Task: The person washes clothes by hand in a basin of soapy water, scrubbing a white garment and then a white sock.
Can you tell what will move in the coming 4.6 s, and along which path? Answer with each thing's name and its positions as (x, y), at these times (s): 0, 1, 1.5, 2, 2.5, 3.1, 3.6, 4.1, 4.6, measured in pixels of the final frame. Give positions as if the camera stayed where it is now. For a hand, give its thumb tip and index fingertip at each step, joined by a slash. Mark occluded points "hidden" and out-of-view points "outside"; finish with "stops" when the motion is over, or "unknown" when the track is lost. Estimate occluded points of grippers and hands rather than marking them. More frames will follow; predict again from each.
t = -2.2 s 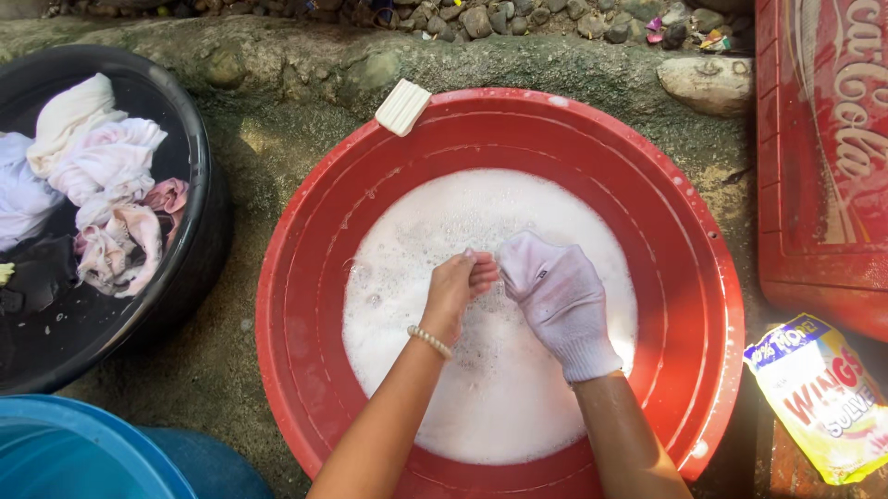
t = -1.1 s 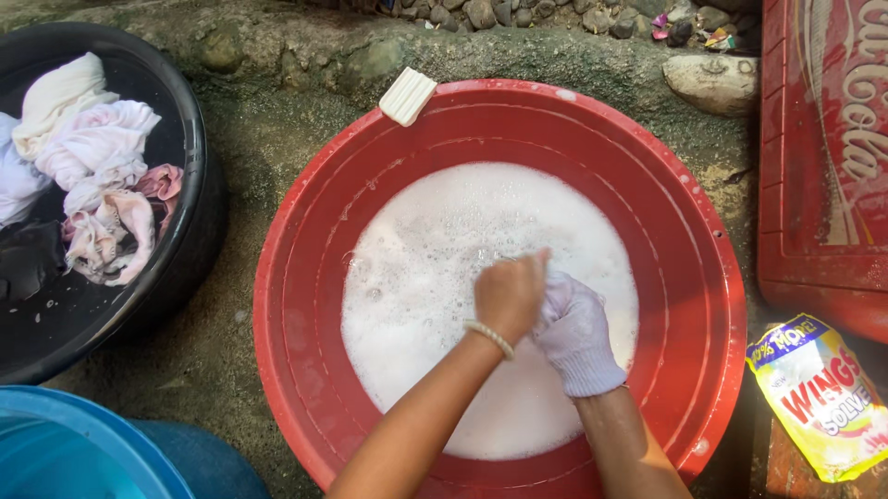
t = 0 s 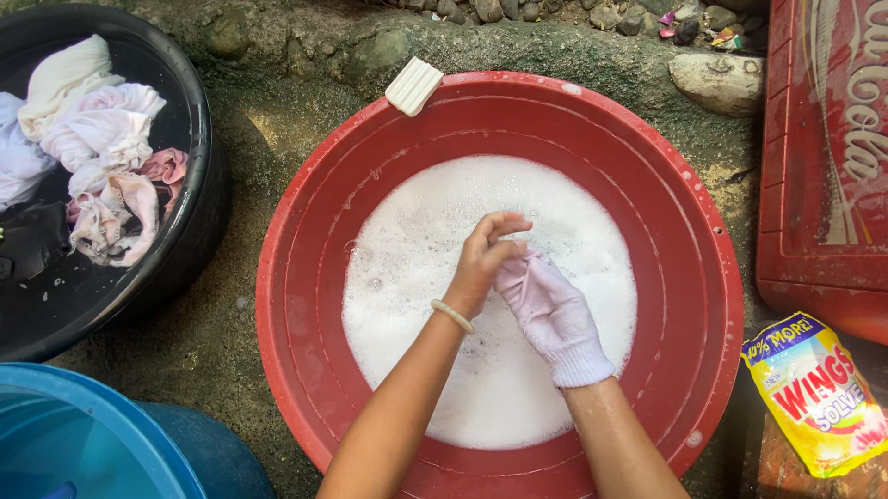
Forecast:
white sock: (555, 315) (560, 309) (578, 277) (589, 305) (579, 316) (590, 322) (628, 271) (592, 314) (605, 280)
left hand: (527, 247)/(526, 233) (570, 262)/(567, 259) (587, 294)/(552, 256) (575, 257)/(548, 223) (581, 219)/(534, 198) (609, 231)/(559, 202) (664, 285)/(607, 229) (580, 229)/(546, 198) (623, 278)/(593, 239)
right hand: (537, 263)/(522, 242) (524, 281)/(525, 249) (556, 274)/(551, 252) (579, 257)/(545, 231) (589, 252)/(552, 222) (607, 254)/(563, 222) (655, 272)/(602, 227) (592, 253)/(561, 215) (577, 261)/(565, 235)

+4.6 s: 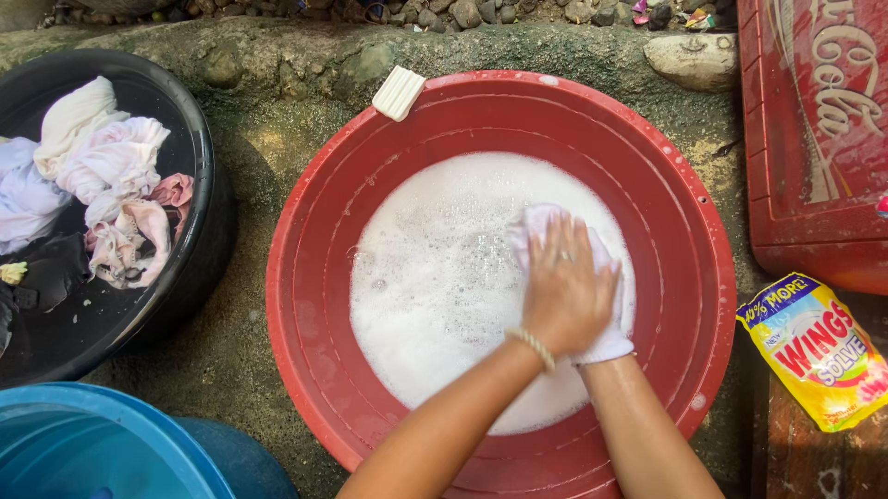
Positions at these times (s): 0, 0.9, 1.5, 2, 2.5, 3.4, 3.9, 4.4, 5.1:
white sock: (597, 263) (562, 283) (538, 285) (532, 263) (507, 323) (502, 293) (527, 330) (535, 311) (543, 273)
left hand: (612, 259)/(581, 225) (544, 203)/(549, 213) (436, 204)/(443, 203) (563, 314)/(568, 303) (517, 357)/(544, 296) (555, 366)/(573, 344) (509, 338)/(534, 301) (533, 311)/(519, 289) (484, 217)/(500, 240)
right hand: (568, 247)/(556, 225) (528, 252)/(527, 224) (512, 270)/(505, 233) (513, 277)/(508, 249) (475, 321)/(465, 299) (477, 324)/(480, 317) (484, 336)/(474, 310) (480, 307)/(482, 298) (524, 244)/(512, 235)

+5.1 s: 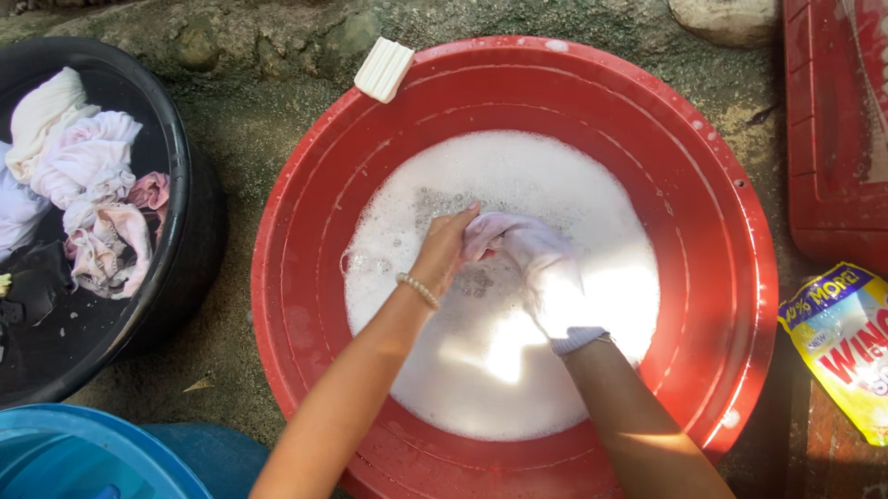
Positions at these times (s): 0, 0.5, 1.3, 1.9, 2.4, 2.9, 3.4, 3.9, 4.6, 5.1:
white sock: (544, 270) (563, 291) (496, 317) (480, 255) (487, 277) (480, 279) (451, 227) (516, 268) (511, 260) (500, 268)
left hand: (479, 206)/(499, 231) (555, 205)/(515, 182) (456, 243)/(432, 257) (439, 218)/(451, 221) (427, 203)/(417, 204) (389, 182)/(384, 182) (433, 167)/(433, 149) (524, 224)/(526, 212) (470, 235)/(460, 233) (510, 207)/(502, 243)
right hand: (520, 241)/(509, 229) (555, 219)/(522, 198) (480, 265)/(454, 274) (436, 229)/(421, 216) (426, 245)/(405, 227) (490, 294)/(472, 276) (458, 275)/(459, 247) (520, 252)/(515, 254) (540, 246)/(543, 236) (515, 248)/(507, 247)

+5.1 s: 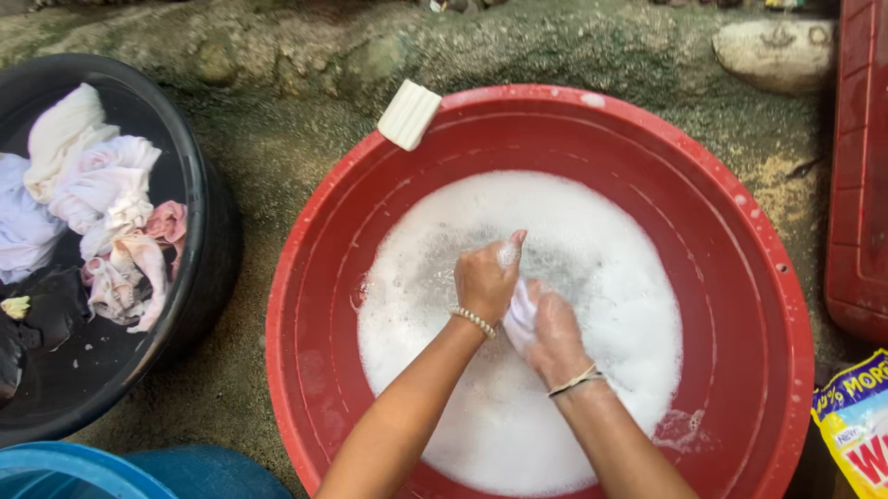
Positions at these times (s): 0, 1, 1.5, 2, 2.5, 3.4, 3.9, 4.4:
white sock: (519, 305) (495, 283) (509, 282) (494, 280) (503, 291) (549, 319) (504, 285) (504, 285)
left hand: (533, 246)/(523, 281) (436, 271)/(427, 266) (454, 278)/(442, 272) (421, 278)/(411, 275) (436, 286)/(426, 286) (597, 344)/(563, 355) (470, 261)/(455, 251) (429, 292)/(425, 272)
right hand: (536, 284)/(527, 283) (564, 327)/(563, 308) (554, 322)/(576, 281) (562, 313)/(590, 281) (565, 301)/(583, 273) (548, 308)/(531, 313) (550, 315)/(543, 299) (570, 324)/(560, 321)

